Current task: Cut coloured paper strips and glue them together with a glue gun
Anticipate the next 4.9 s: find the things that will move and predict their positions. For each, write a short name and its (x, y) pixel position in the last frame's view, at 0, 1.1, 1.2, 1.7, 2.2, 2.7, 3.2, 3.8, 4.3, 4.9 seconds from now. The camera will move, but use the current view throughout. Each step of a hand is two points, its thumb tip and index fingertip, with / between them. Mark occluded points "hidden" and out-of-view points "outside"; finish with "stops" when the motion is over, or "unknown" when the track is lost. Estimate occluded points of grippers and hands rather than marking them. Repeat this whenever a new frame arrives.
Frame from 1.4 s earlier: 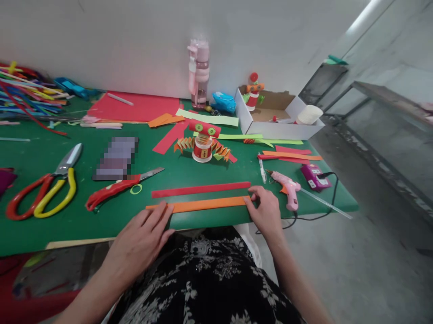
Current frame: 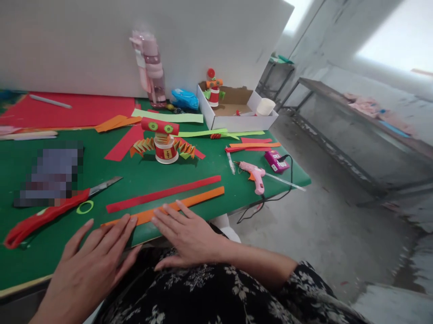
orange paper strip: (166, 209) (165, 212) (164, 211) (162, 212) (161, 211) (161, 211) (161, 214) (157, 216) (158, 213) (173, 206)
left hand: (134, 246)/(141, 214) (174, 211)/(177, 206) (176, 210)/(177, 213) (176, 203)/(169, 214) (175, 199)/(172, 212) (172, 203)/(181, 198) (173, 208)/(193, 205) (172, 213)/(185, 211) (176, 215)/(193, 206) (155, 228)/(166, 212)
right hand: (151, 269)/(150, 222) (196, 205)/(196, 210) (197, 204)/(197, 208) (205, 196)/(211, 200) (203, 193)/(212, 199) (205, 195)/(212, 195) (210, 193)/(215, 191) (183, 245)/(184, 209) (193, 242)/(195, 200) (194, 233)/(187, 202)

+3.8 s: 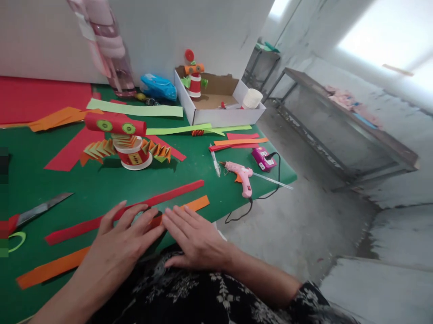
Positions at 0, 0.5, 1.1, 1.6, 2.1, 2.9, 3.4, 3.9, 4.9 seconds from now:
orange paper strip: (125, 238) (126, 235) (145, 224) (145, 224) (142, 225) (141, 227) (141, 228) (127, 235) (143, 224)
left hand: (145, 232)/(163, 225) (150, 234)/(172, 219) (120, 257)/(137, 232) (44, 302)/(76, 261) (87, 290)/(92, 248) (63, 298)/(53, 258) (61, 297)/(35, 269) (62, 305)/(39, 268) (82, 289)/(70, 255)
right hand: (160, 270)/(161, 225) (173, 262)/(174, 211) (175, 250)/(163, 218) (176, 245)/(163, 217) (174, 247)/(162, 218) outside/(25, 283) (116, 300)/(118, 235) (191, 237)/(190, 200) (172, 252)/(168, 212)

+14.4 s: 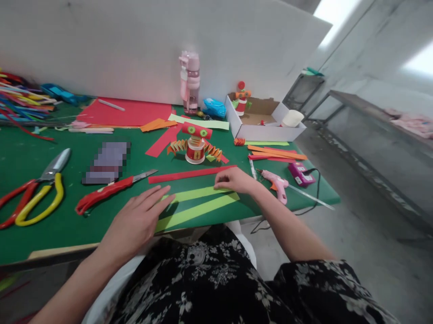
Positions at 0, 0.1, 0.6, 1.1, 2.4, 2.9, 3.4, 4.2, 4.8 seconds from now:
lime green paper strip: (193, 193) (194, 193) (182, 202) stops
pink hot glue gun: (278, 183) (278, 183) (278, 183) (278, 183) (278, 183) (277, 185) (283, 183) (248, 186) (202, 198)
left hand: (155, 211)/(172, 198) (162, 206)/(174, 197) (166, 218)/(170, 202) (112, 241)/(126, 217) (154, 253)/(157, 232) unknown
right hand: (213, 187)/(216, 187) (215, 185)/(214, 178) (192, 240)/(197, 206) (195, 245)/(197, 212) (213, 227)/(223, 199) (280, 199)/(281, 196) (281, 191)/(290, 198) (248, 204)/(229, 209) (193, 220)/(197, 227)

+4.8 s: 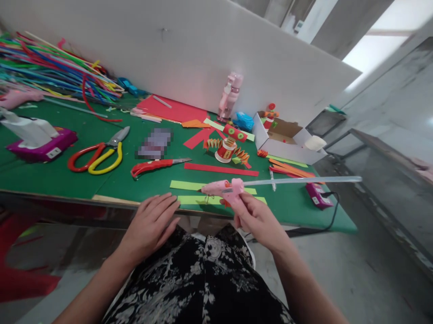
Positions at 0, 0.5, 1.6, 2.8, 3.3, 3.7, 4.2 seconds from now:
pink hot glue gun: (229, 191) (211, 190) (203, 191) (210, 188) (223, 189) (237, 191) (254, 192)
right hand: (230, 200)/(228, 209) (213, 199)/(209, 196) (208, 200)/(200, 195) (215, 196)/(207, 192) (228, 196)/(221, 196) (244, 198)/(236, 197) (261, 200)/(254, 200)

